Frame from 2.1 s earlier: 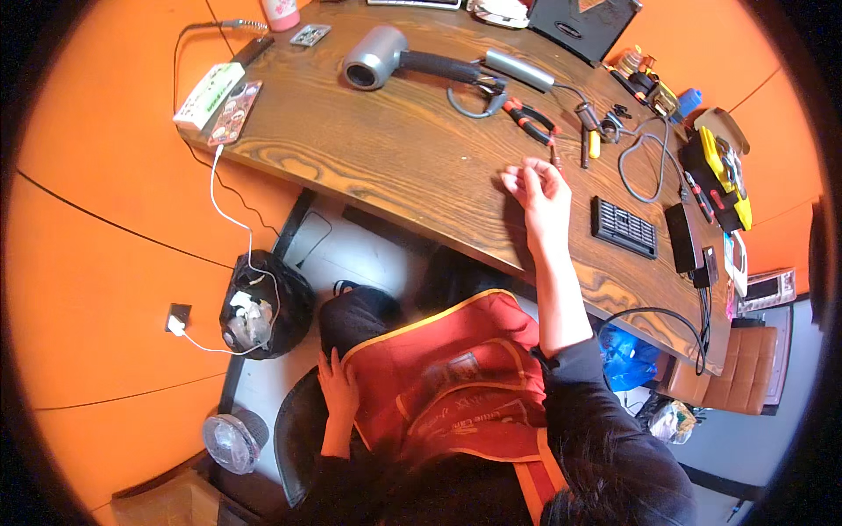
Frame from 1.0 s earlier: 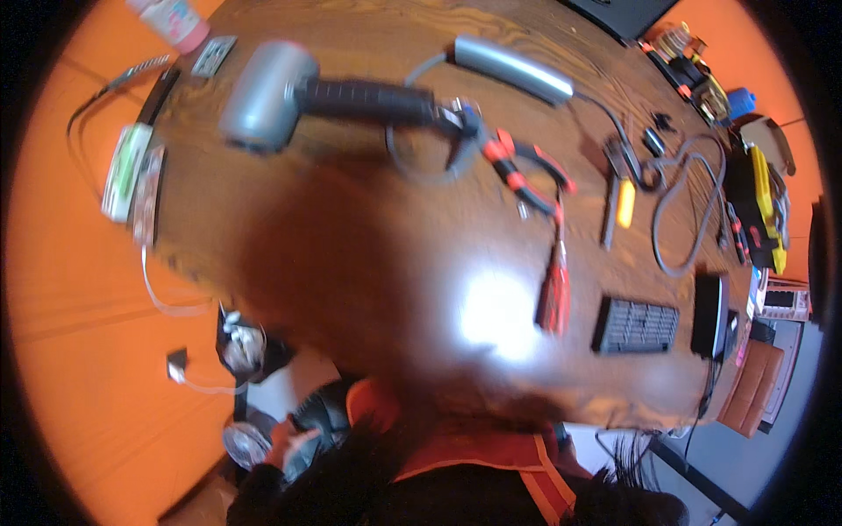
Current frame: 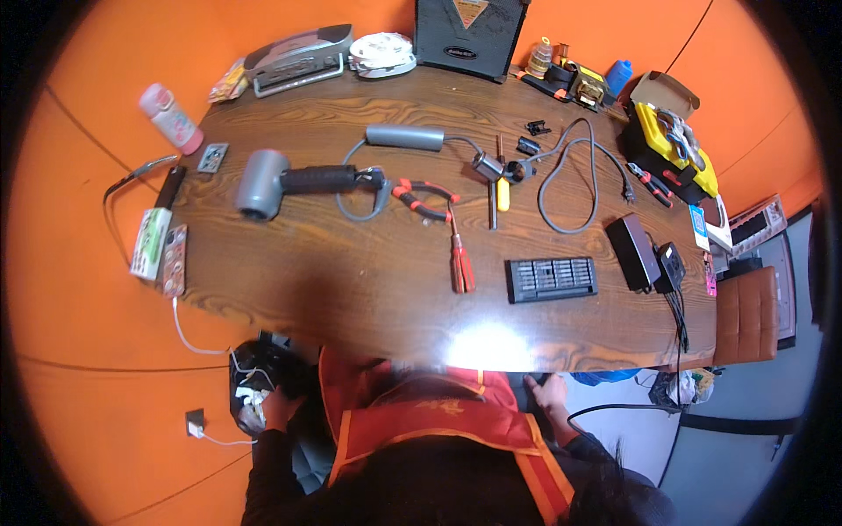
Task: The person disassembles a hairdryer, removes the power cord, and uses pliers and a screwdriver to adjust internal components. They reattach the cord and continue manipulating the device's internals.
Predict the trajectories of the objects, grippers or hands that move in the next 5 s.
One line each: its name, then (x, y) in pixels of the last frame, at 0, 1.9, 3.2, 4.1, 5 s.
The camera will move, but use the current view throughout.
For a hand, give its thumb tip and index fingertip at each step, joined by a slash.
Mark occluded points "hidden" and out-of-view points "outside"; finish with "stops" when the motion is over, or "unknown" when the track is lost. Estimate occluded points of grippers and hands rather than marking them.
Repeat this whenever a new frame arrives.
grey and pink hair dryer with cord: (295, 181) (295, 181) (295, 181) (293, 166) (257, 185)

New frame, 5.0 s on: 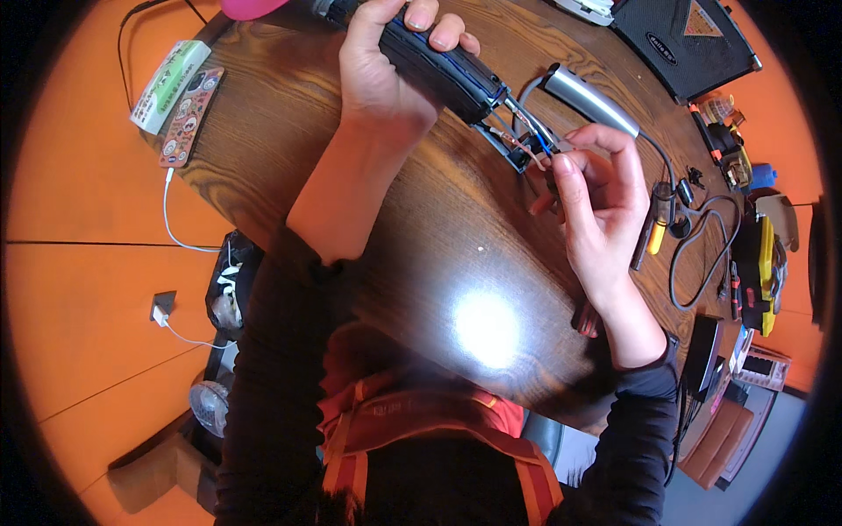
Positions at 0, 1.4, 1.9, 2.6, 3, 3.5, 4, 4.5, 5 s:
grey and pink hair dryer with cord: (395, 36) (434, 43) (446, 24) (454, 19) (463, 20) (460, 27) (462, 36) (473, 44) (476, 45)
left hand: outside (471, 13)/(500, 32) (551, 98)/(510, 22) (539, 84)/(541, 47) (553, 96)/(560, 68) (535, 74)/(552, 59) (544, 87)/(556, 65) (556, 111)/(550, 69) (557, 112)/(563, 72)
right hand: (549, 161)/(567, 134) (573, 144)/(576, 118) (572, 153)/(583, 132) (572, 155)/(578, 138) (572, 152)/(577, 145) (574, 148)/(583, 126) (568, 144)/(582, 136) (568, 151)/(575, 148) (577, 150)/(581, 154)

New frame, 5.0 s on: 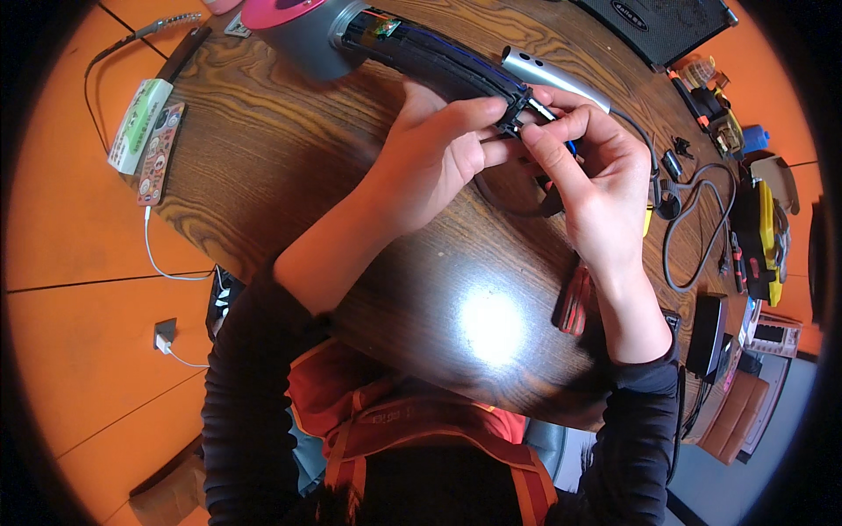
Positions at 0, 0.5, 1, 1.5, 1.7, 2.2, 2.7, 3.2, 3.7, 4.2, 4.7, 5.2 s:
grey and pink hair dryer with cord: (395, 42) (393, 40) (394, 44) (390, 45) (405, 47) (416, 41) (424, 31) (414, 32) stops
left hand: (495, 98)/(504, 52) (503, 114)/(510, 53) (482, 92)/(504, 68) (488, 97)/(493, 56) (505, 118)/(493, 60) (517, 132)/(514, 77) (492, 99)/(496, 57) (447, 56)/(473, 40) (462, 68)/(474, 44) (450, 71)/(472, 43) (467, 75)/(478, 50) (470, 81)/(482, 50)
right hand: (530, 136)/(537, 139) (535, 126)/(545, 129) (534, 140)/(548, 149) (527, 133)/(538, 101) (518, 137)/(524, 87) (530, 140)/(528, 107) (530, 139)/(534, 99) (516, 156)/(533, 115) (510, 166)/(531, 115) (508, 165)/(536, 115) stops

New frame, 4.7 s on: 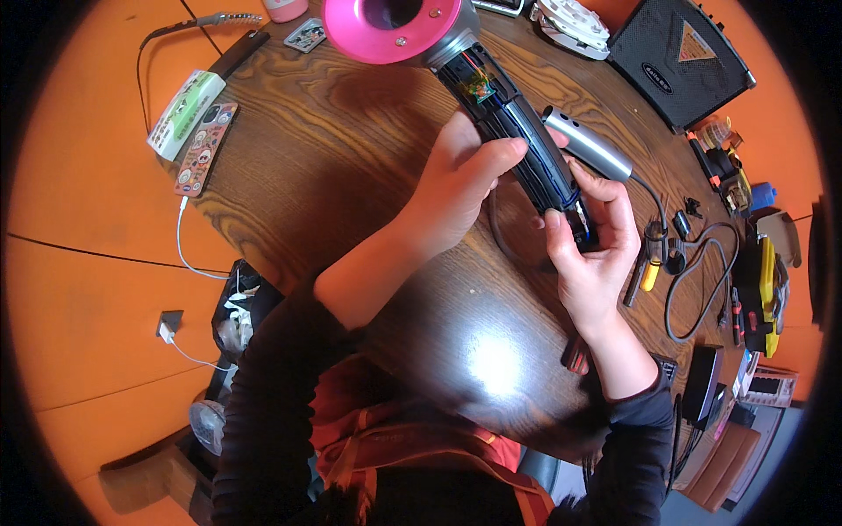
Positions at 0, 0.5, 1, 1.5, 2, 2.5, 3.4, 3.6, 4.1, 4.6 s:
grey and pink hair dryer with cord: (478, 85) (477, 88) (476, 93) (435, 74) (423, 72) (433, 85) (454, 100) (446, 103) (430, 93) (437, 95)
left hand: (522, 138)/(530, 113) (524, 144)/(534, 114) (552, 178)/(539, 123) (506, 113)/(517, 97) (504, 113)/(501, 93) (512, 122)/(510, 98) (544, 171)/(540, 121) (542, 169)/(534, 126) (520, 124)/(515, 107) (521, 117)/(525, 107)
right hand: (543, 216)/(568, 174) (542, 213)/(569, 174) (544, 211)/(564, 170) (556, 207)/(582, 162) (554, 199)/(571, 159) (550, 187)/(561, 167) (552, 188)/(558, 177) (542, 190)/(554, 177) (527, 201)/(573, 151) (549, 198)/(562, 178)

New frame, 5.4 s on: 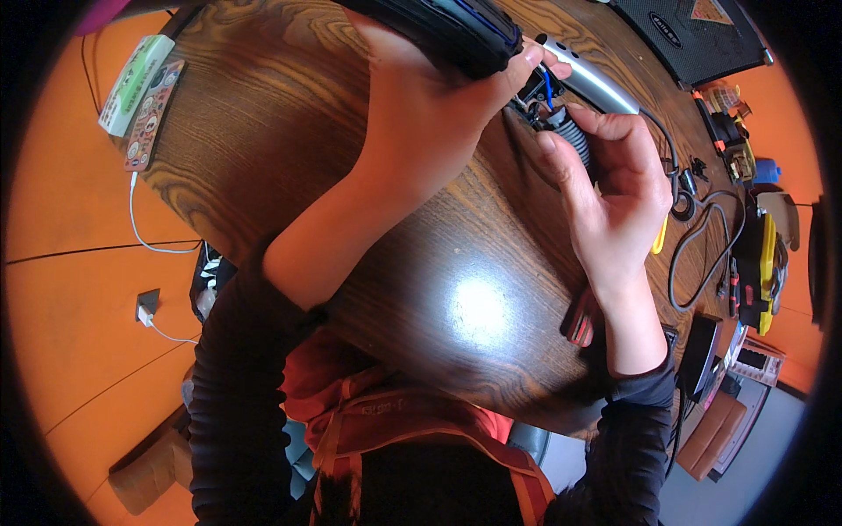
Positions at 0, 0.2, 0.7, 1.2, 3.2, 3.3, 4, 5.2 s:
grey and pink hair dryer with cord: (418, 16) (395, 8) outside outside outside outside outside outside
left hand: (537, 49)/(537, 37) (513, 44)/(506, 16) (519, 59)/(506, 28) (514, 53)/(489, 20) (515, 62)/(497, 29) (515, 63)/(497, 29) (516, 71)/(514, 40) (547, 114)/(531, 51)
right hand: (539, 144)/(573, 120) (538, 146)/(571, 117) (552, 152)/(555, 104) (552, 147)/(566, 91) (530, 150)/(564, 103) (532, 148)/(565, 102) (544, 151)/(559, 103) (565, 130)/(514, 128)

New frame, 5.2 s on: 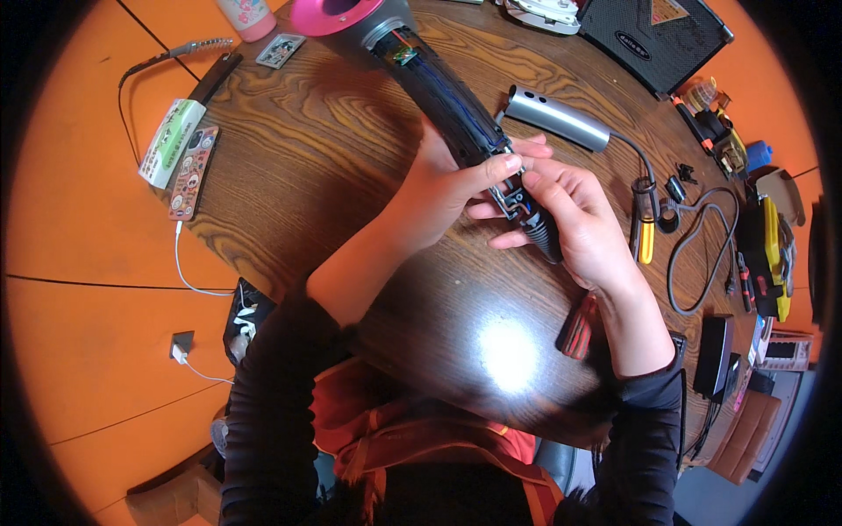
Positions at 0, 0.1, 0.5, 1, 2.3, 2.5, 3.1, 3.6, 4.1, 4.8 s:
grey and pink hair dryer with cord: (413, 64) (425, 63) (434, 57) (484, 56) (512, 50) (509, 48) (498, 53) (466, 60) (387, 59) (367, 58)
left hand: (512, 159)/(498, 106) (513, 161)/(483, 94) (524, 163)/(488, 85) (520, 175)/(528, 131) (514, 166)/(533, 138) (513, 159)/(532, 133) (517, 156)/(537, 145) (518, 146)/(535, 147) (481, 116)/(491, 122) (472, 111)/(483, 116)
right hand: (527, 170)/(489, 175) (526, 177)/(490, 184) (534, 165)/(497, 167) (543, 165)/(508, 160) (544, 171)/(514, 150) (541, 174)/(514, 150) (545, 161)/(514, 144) (533, 168)/(501, 151) (500, 190)/(523, 139) (493, 194)/(510, 175)

